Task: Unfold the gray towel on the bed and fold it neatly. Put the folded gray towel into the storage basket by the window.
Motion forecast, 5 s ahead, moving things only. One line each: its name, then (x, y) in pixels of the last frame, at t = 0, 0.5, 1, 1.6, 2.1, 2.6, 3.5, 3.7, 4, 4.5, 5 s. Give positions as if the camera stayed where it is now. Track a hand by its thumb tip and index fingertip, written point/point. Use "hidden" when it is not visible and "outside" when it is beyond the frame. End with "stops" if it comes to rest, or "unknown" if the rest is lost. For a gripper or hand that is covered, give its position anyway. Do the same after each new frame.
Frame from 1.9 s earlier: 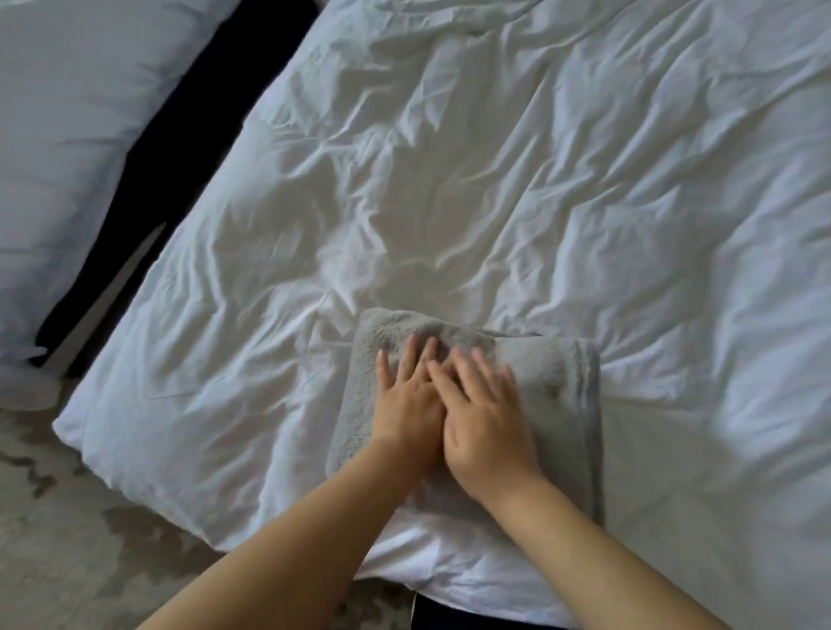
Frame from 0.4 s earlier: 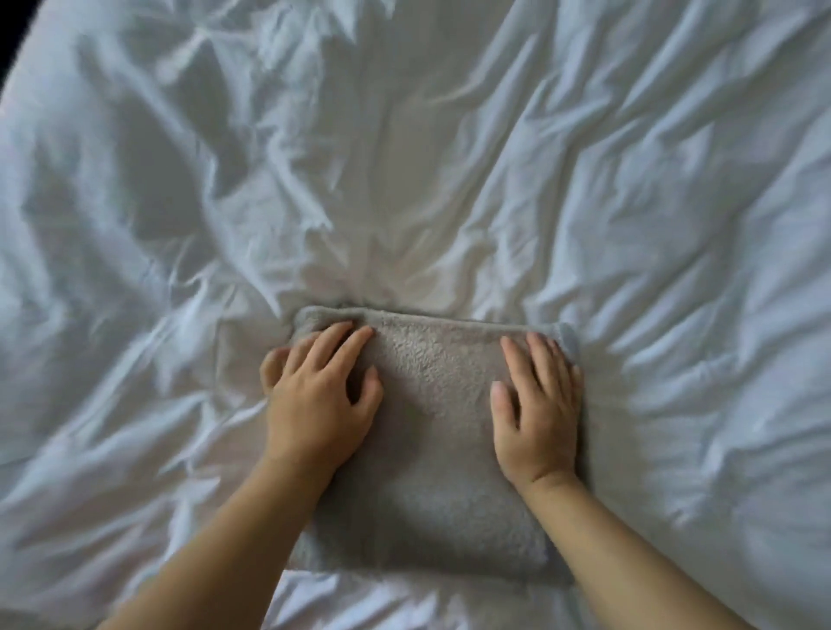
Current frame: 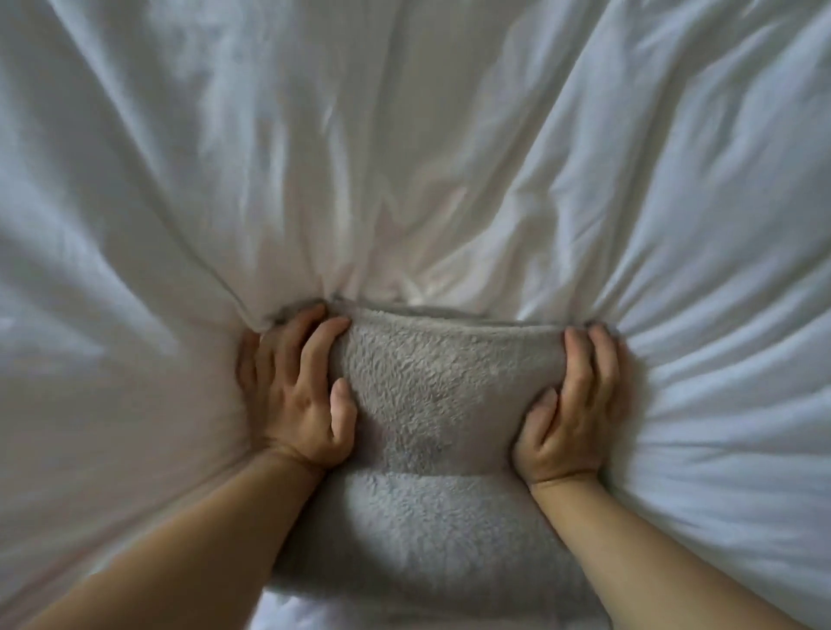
gray plush towel: (441, 455) (465, 509) (450, 459) (479, 508) (514, 598) hidden hidden hidden hidden hidden hidden
left hand: (347, 370)/(336, 316) (329, 420)/(318, 343) (356, 447)/(334, 384) (346, 466)/(289, 386) (361, 524)/(358, 481) unknown
right hand: (553, 373)/(568, 329) (586, 420)/(615, 344) (534, 431)/(571, 367) (597, 464)/(637, 423) outside/(651, 592) unknown

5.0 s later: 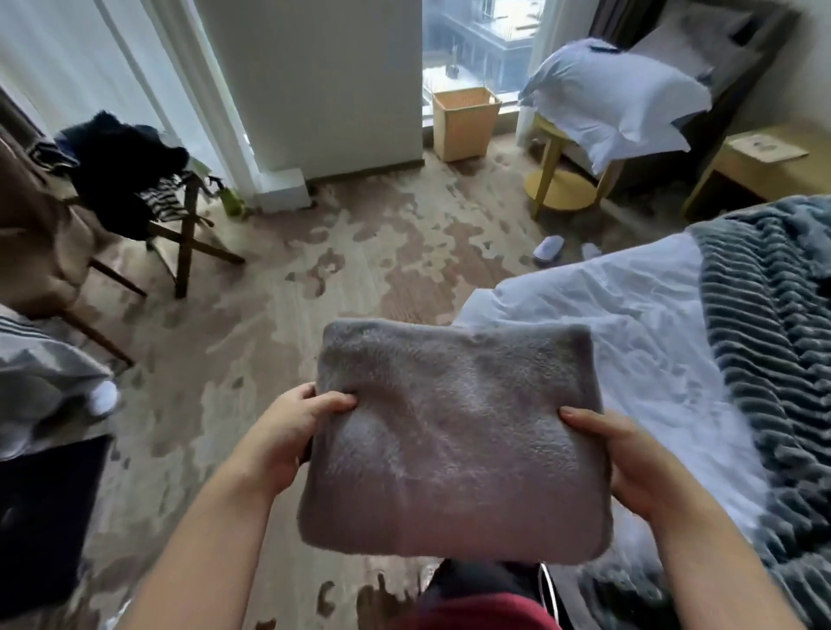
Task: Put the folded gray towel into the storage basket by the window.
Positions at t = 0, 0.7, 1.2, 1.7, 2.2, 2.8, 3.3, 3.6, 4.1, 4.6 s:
gray plush towel: (457, 439) (432, 139) (458, 73) (472, 42) (495, 18) (478, 27) (468, 85) (465, 109) (459, 141) (459, 138)
left hand: (355, 401)/(357, 392) (392, 127)/(393, 127) (429, 64)/(429, 67) (449, 35)/(449, 38) (473, 14)/(473, 16) (455, 25)/(455, 29) (448, 84)/(447, 88) (447, 110)/(445, 112) (442, 141)/(437, 146) (452, 136)/(447, 136)
right hand: (560, 422)/(540, 414) (480, 131)/(476, 137) (495, 68)/(493, 79) (500, 37)/(499, 45) (519, 14)/(518, 22) (496, 18)/(494, 25) (482, 77)/(482, 83) (477, 103)/(476, 107) (470, 134)/(469, 138) (461, 136)/(458, 134)

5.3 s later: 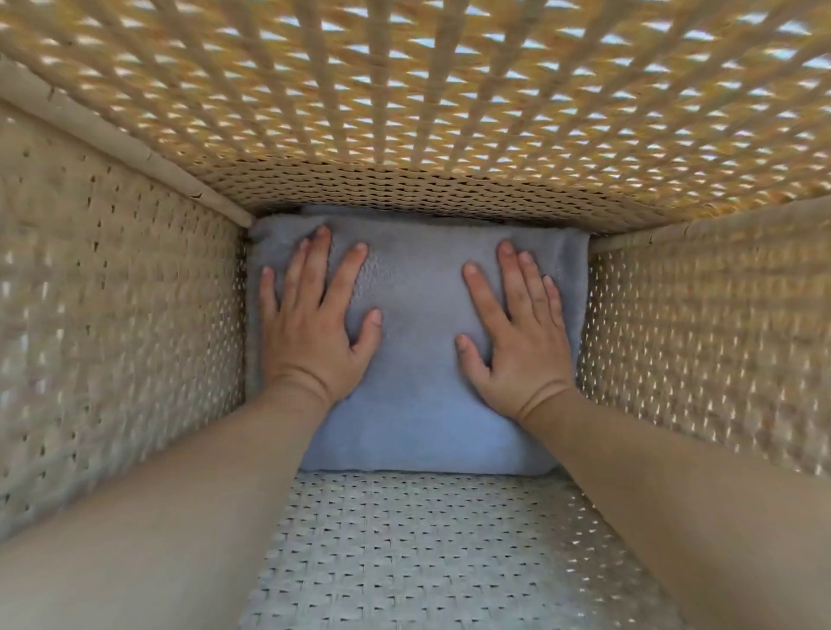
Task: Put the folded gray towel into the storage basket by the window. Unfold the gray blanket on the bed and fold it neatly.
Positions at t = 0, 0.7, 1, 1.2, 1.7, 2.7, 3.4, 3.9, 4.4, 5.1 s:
gray plush towel: (418, 342) (430, 443) (430, 443) (430, 443) (430, 443) hidden hidden hidden hidden hidden
left hand: (372, 310)/(351, 244) outside/(266, 496) unknown
right hand: (462, 329)/(476, 259) outside unknown

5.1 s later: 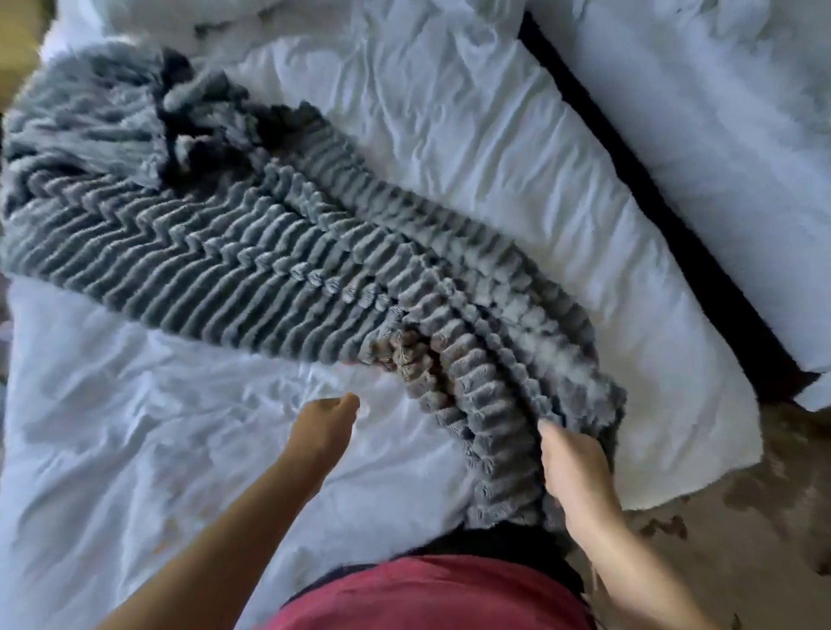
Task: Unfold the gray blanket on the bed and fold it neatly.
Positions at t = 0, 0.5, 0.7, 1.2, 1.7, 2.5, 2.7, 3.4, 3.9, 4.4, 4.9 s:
gray ribbed blanket: (312, 247) (312, 247) (354, 284) (350, 278) (363, 278) (366, 249) (398, 235) (298, 200) (311, 231) (326, 229) (310, 229)
left hand: (352, 398)/(343, 422) (422, 398)/(417, 402) (455, 382)/(449, 390) (410, 384)/(409, 391) (475, 420)/(468, 438) (499, 225)/(443, 223) unknown
right hand: (537, 429)/(557, 460) (479, 338)/(498, 331) (481, 373)/(494, 348) (512, 351)/(508, 355) (549, 444)/(551, 433) (686, 202)/(652, 212) outside (561, 281)/(564, 286) (551, 272)/(519, 261) (532, 357)/(516, 376) (660, 473)/(622, 501)

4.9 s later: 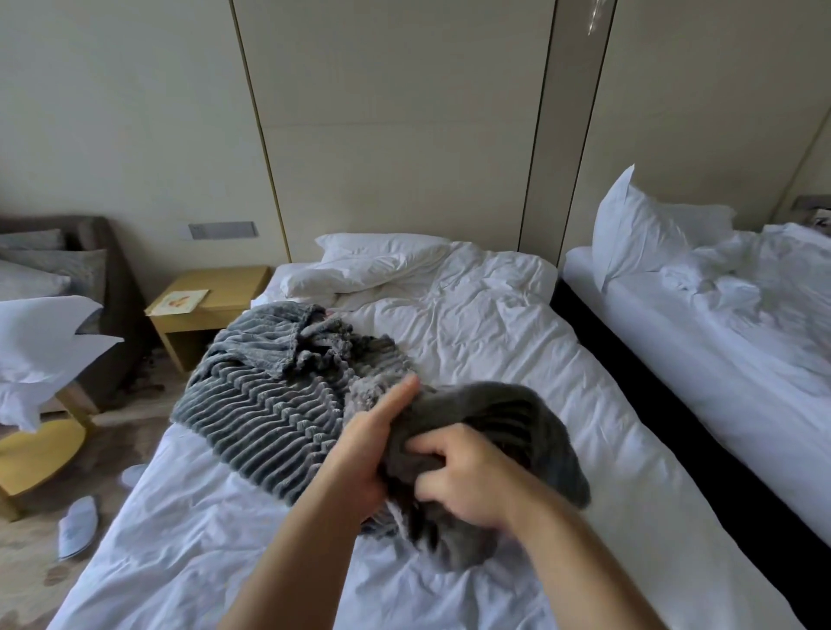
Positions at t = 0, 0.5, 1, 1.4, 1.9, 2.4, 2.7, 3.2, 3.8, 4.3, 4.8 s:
gray ribbed blanket: (351, 403) (360, 408) (343, 416) (346, 422) (348, 417) (345, 425) (343, 424) (336, 404) (348, 402) (346, 400) (345, 396)
left hand: (424, 389)/(440, 410) (451, 468)/(462, 449) (422, 390)/(440, 418) (445, 435)/(446, 447) (411, 422)/(396, 457) (403, 453)/(412, 458) (382, 450)/(373, 476) (372, 392)/(389, 414) (379, 391)/(404, 402) (388, 385)/(410, 409) (370, 370)/(383, 386)
right hand: (414, 486)/(389, 485) (484, 438)/(461, 438) (427, 465)/(401, 441) (476, 423)/(436, 457) (518, 394)/(516, 386) (449, 469)/(436, 477) (487, 452)/(492, 448) (396, 440)/(379, 422) (407, 419)/(396, 411) (404, 420)/(382, 411) (403, 467)/(409, 429)

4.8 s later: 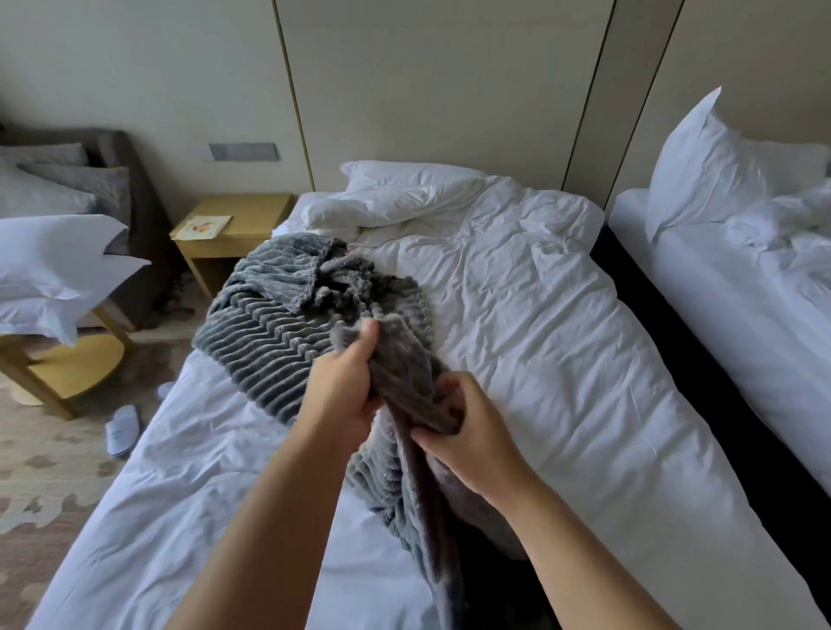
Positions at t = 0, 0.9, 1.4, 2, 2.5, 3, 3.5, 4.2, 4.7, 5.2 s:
gray ribbed blanket: (357, 340) (319, 190) (333, 310) (349, 458) (351, 456) (362, 487) (355, 485) (300, 460) (339, 443) (346, 437)
right hand: (410, 432)/(421, 390) (547, 163)/(540, 160) unknown

